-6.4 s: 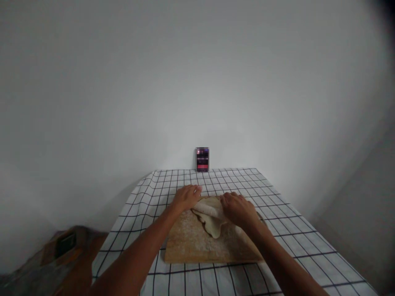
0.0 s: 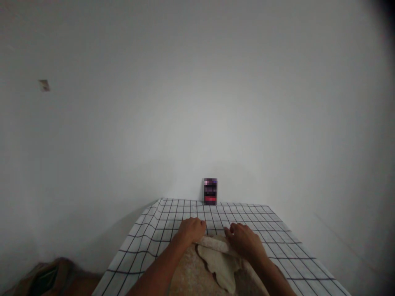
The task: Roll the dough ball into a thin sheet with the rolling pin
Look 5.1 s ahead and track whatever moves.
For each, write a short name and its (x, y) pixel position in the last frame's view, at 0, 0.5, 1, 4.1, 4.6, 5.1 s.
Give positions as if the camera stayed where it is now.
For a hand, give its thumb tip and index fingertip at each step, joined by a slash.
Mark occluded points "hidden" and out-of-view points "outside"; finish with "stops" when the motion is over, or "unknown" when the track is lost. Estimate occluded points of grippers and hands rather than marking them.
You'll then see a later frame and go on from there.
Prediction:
wooden rolling pin: (215, 244) (215, 255) (215, 246) (215, 248) (216, 275) (242, 231)
right hand: (228, 229)/(230, 235) (235, 252)/(228, 247) (230, 237)/(230, 239) (231, 242)/(227, 240) (228, 286)/(226, 273) (251, 251)/(255, 275)

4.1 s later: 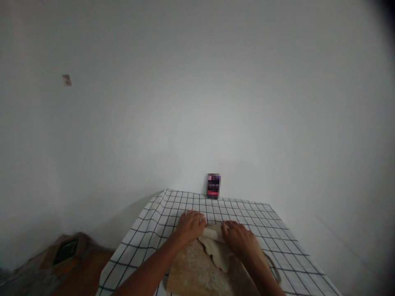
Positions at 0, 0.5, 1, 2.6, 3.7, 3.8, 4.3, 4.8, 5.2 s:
wooden rolling pin: (214, 235) (213, 257) (239, 222) (262, 227) (223, 242) (222, 245) stops
flattened pale dough: (217, 247) (217, 245) (223, 247) (223, 250) (223, 251) stops
left hand: (203, 220)/(205, 220) (197, 246)/(201, 238) (215, 236)/(213, 228) (211, 242)/(207, 246) (209, 226)/(208, 221) (209, 230)/(210, 222) unknown
right hand: (229, 231)/(225, 230) (223, 266)/(222, 256) (246, 239)/(247, 259) (263, 239)/(255, 256) (231, 224)/(231, 231) (235, 233)/(231, 234) (235, 227)/(235, 235) (239, 240)/(233, 237) (237, 235)/(234, 235)

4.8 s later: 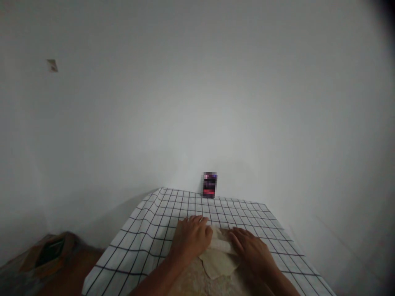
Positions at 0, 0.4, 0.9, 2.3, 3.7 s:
wooden rolling pin: (219, 245) (221, 246) (221, 244) (223, 255) (224, 251)

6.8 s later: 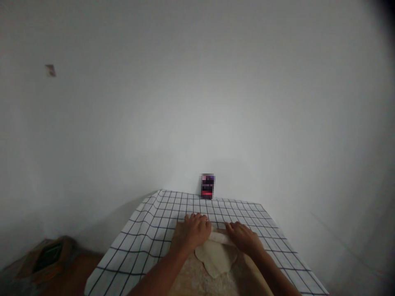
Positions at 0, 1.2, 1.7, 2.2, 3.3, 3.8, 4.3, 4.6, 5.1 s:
wooden rolling pin: (219, 238) (218, 234) (219, 233) (218, 240) (219, 243) (220, 233) (221, 232) (221, 238) (219, 274)
right hand: (234, 235)/(227, 229) (232, 227)/(227, 224) (230, 224)/(229, 229) (234, 243)/(228, 240) (239, 247)/(227, 237) (230, 224)/(230, 230) (229, 219)/(231, 228) (235, 238)/(231, 237) (229, 270)/(231, 261)

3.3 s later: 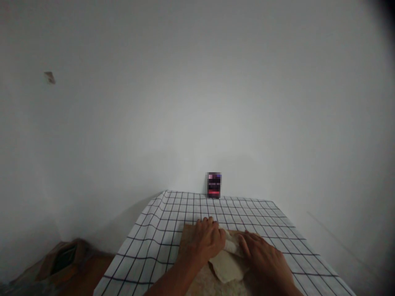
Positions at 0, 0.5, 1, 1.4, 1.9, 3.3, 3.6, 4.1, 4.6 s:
wooden rolling pin: (230, 246) (230, 234) (231, 233) (231, 240) (233, 281) (226, 295) (228, 277) (227, 264) (234, 272)
left hand: (216, 231)/(219, 230) (220, 216)/(221, 217) unknown
right hand: (252, 249)/(238, 239) (240, 224)/(240, 230) (238, 219)/(241, 228) (247, 240)/(242, 239) (244, 277)/(245, 267) outside/(250, 293) (244, 284)/(255, 283) (241, 245)/(244, 249) (249, 258)/(238, 246)

